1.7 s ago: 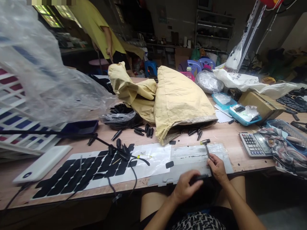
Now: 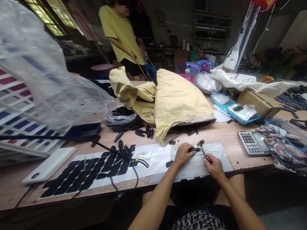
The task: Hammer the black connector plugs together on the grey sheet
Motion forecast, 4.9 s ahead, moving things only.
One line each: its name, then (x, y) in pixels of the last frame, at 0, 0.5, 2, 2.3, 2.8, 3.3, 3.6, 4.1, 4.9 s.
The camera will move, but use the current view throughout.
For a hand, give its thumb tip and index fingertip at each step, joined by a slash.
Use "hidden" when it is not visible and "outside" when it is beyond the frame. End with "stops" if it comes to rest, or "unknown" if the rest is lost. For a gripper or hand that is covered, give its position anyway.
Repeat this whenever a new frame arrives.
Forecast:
black connector plug: (191, 133) (191, 133) (191, 133) (193, 132) (195, 149) (195, 149) (194, 148) (194, 147) hidden
left hand: (195, 151)/(195, 149) (195, 150)/(195, 148) (200, 197)/(201, 194) (195, 135)/(193, 133) (194, 150)/(194, 147) (195, 150)/(195, 147) (194, 150)/(195, 147) (194, 149)/(194, 147) (195, 190)/(196, 183)

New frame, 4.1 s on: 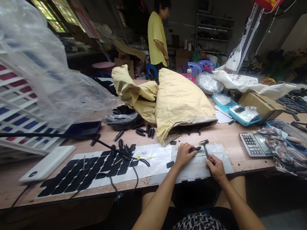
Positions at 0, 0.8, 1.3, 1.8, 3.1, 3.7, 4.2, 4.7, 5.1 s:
small hammer with yellow tip: (206, 151) (206, 151) (206, 151) (206, 151) (199, 157) (209, 149) (207, 151) stops
black connector plug: (189, 132) (189, 132) (189, 132) (189, 133) (191, 151) (197, 170) hidden hidden hidden
left hand: (196, 151)/(195, 149) (195, 192)/(196, 185) (198, 153)/(199, 153) (190, 136)/(188, 136) (194, 153)/(193, 151) (198, 173)/(198, 171) (200, 203)/(201, 193) unknown

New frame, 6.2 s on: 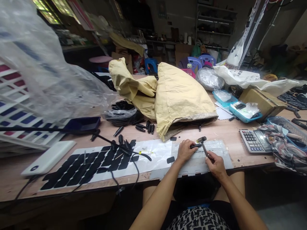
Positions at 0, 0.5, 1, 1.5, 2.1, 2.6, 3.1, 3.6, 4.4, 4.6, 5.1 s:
black connector plug: (200, 128) (200, 128) (200, 128) (200, 128) (193, 137) (195, 147) (193, 147) (195, 147) (207, 195) hidden hidden
left hand: (196, 148)/(196, 146) (196, 147)/(195, 146) (200, 190)/(200, 187) (204, 153)/(203, 156) (196, 138)/(195, 138) (195, 149)/(195, 146) (195, 148)/(195, 146) (195, 148)/(195, 146) (205, 195)/(206, 191) (197, 187)/(197, 184) (205, 202)/(206, 202)

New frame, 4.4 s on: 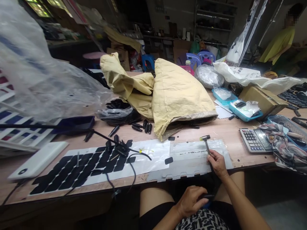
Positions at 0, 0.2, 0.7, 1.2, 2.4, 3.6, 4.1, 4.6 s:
black connector plug: (195, 127) (195, 127) (195, 127) (196, 128) (196, 146) (195, 153) hidden hidden
left hand: (205, 196)/(206, 192) (196, 187)/(196, 184) (204, 205)/(206, 203) (196, 129)/(195, 127) (197, 148)/(196, 146) (195, 156)/(195, 152) (199, 191)/(202, 190) (202, 197)/(201, 192)

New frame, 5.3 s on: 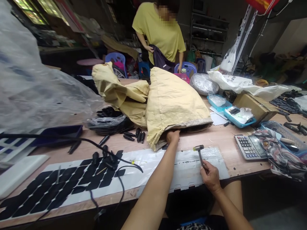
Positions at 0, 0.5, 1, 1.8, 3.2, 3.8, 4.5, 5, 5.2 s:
black connector plug: hidden (183, 138) (183, 138) (183, 138) (183, 137) (190, 153) (187, 153) (187, 155) (201, 205)
left hand: (179, 130)/(179, 134) (188, 159)/(188, 156) (190, 157)/(190, 154) (190, 157)/(190, 154) (185, 138)/(182, 137) (190, 156)/(190, 153) (190, 155)/(190, 153) (190, 157)/(191, 155) (202, 207)/(203, 202)
right hand: (202, 167)/(200, 161) (201, 167)/(200, 161) (203, 166)/(202, 160) (201, 165)/(199, 160) (203, 163)/(202, 159) (202, 164)/(200, 159) (199, 167)/(196, 162) (204, 161)/(202, 157) (203, 162)/(201, 158)

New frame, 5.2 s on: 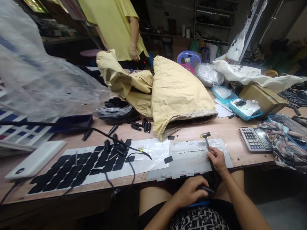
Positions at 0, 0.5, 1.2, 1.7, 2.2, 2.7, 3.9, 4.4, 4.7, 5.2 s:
small hammer with yellow tip: (207, 143) (207, 144) (208, 143) (209, 143) (206, 146) (201, 149) (207, 145) (207, 144) (208, 144) (206, 146)
black connector plug: hidden hidden (191, 118) (198, 144) (197, 144) (194, 143) hidden hidden hidden hidden
black connector plug: hidden hidden hidden hidden hidden hidden hidden (191, 123) (192, 124) (195, 144)
left hand: (206, 191)/(207, 187) (200, 205)/(202, 193) (194, 119)/(190, 120) (196, 146)/(194, 144) (197, 146)/(195, 144) (196, 146)/(194, 144) (199, 196)/(200, 191) (195, 124)/(194, 122) (193, 125)/(191, 125) (196, 146)/(195, 143)
right hand: (208, 152)/(206, 149) (208, 153)/(206, 149) (208, 152)/(206, 148) (208, 151)/(206, 148) (207, 156)/(206, 151) (204, 157)/(202, 153) (208, 154)/(206, 150) stops

